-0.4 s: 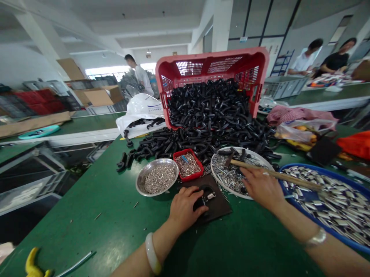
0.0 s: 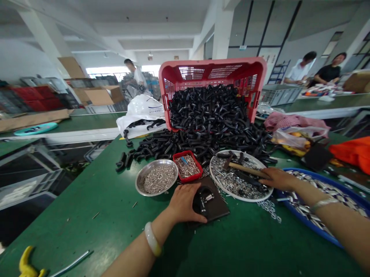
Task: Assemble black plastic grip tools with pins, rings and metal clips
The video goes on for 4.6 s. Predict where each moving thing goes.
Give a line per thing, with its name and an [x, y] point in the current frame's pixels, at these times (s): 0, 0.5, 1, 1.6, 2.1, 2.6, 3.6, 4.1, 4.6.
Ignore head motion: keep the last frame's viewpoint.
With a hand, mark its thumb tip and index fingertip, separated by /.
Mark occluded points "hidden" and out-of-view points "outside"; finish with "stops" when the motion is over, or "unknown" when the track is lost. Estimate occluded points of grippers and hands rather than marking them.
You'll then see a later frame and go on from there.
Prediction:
wooden-handled hammer: [254, 172] [243, 196] [256, 178] [264, 183] stops
black plastic grip tool: [202, 200] [203, 199] [204, 201] [196, 194] stops
small blue-handled metal tool: [185, 162] [185, 162] [185, 162] [185, 162] [185, 162] [181, 157] [214, 177] [213, 176] [216, 177]
left hand: [207, 223]/[201, 185] [209, 219]/[200, 186] [208, 215]/[202, 192] [193, 173]/[199, 193] [195, 190]/[191, 179] stops
right hand: [262, 179]/[263, 175] [257, 210]/[245, 194] [270, 191]/[267, 181] [210, 185]/[207, 184] [205, 180]/[205, 181] [181, 158]/[182, 155] [208, 181]/[210, 178] [204, 178]/[208, 179] [209, 180]/[213, 179]

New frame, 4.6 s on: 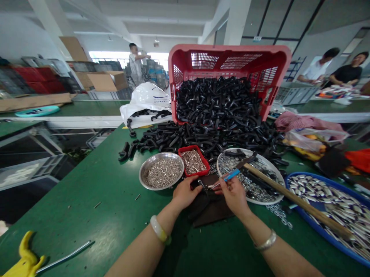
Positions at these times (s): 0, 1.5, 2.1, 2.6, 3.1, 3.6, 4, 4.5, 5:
small blue-handled metal tool: [228, 177] [227, 175] [221, 176] [225, 165] [186, 155] [188, 156] stops
left hand: [200, 186]/[197, 177] [201, 186]/[198, 176] [201, 186]/[198, 176] [192, 181]/[197, 176] [143, 195]/[141, 195] [138, 184]/[139, 184] [162, 172]/[163, 171] [170, 180]/[171, 178] [161, 172]/[162, 172]
right hand: [219, 180]/[222, 179] [217, 177]/[220, 177] [213, 178]/[215, 177] [215, 165]/[217, 166] [187, 159]/[190, 160] [185, 162]/[183, 162] [172, 172]/[171, 171] [196, 164]/[196, 161] [172, 172]/[170, 172]

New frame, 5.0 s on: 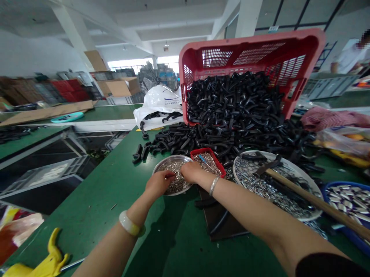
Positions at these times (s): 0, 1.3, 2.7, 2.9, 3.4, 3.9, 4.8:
black plastic grip tool: [214, 207] [225, 203] [221, 208] [221, 208] [221, 208] [222, 206] [215, 202]
left hand: [174, 176]/[175, 176] [218, 196]/[218, 195] [224, 191]/[218, 198] [214, 185]/[213, 188] [187, 177]/[187, 177] [218, 196]/[220, 194] [212, 198]/[214, 196]
right hand: [185, 176]/[182, 176] [237, 191]/[232, 184] [226, 193]/[225, 195] [229, 193]/[228, 195] [228, 197]/[225, 200] [230, 194]/[229, 193] [227, 198]/[226, 199]

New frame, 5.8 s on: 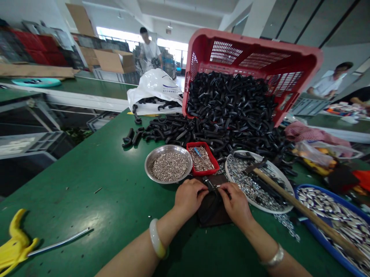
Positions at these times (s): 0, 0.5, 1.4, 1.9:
black plastic grip tool: [211, 192] [209, 191] [203, 192] [210, 197]
right hand: [221, 189]/[220, 190] [219, 189]/[217, 191] [204, 204]/[202, 208] [223, 191]/[222, 193]

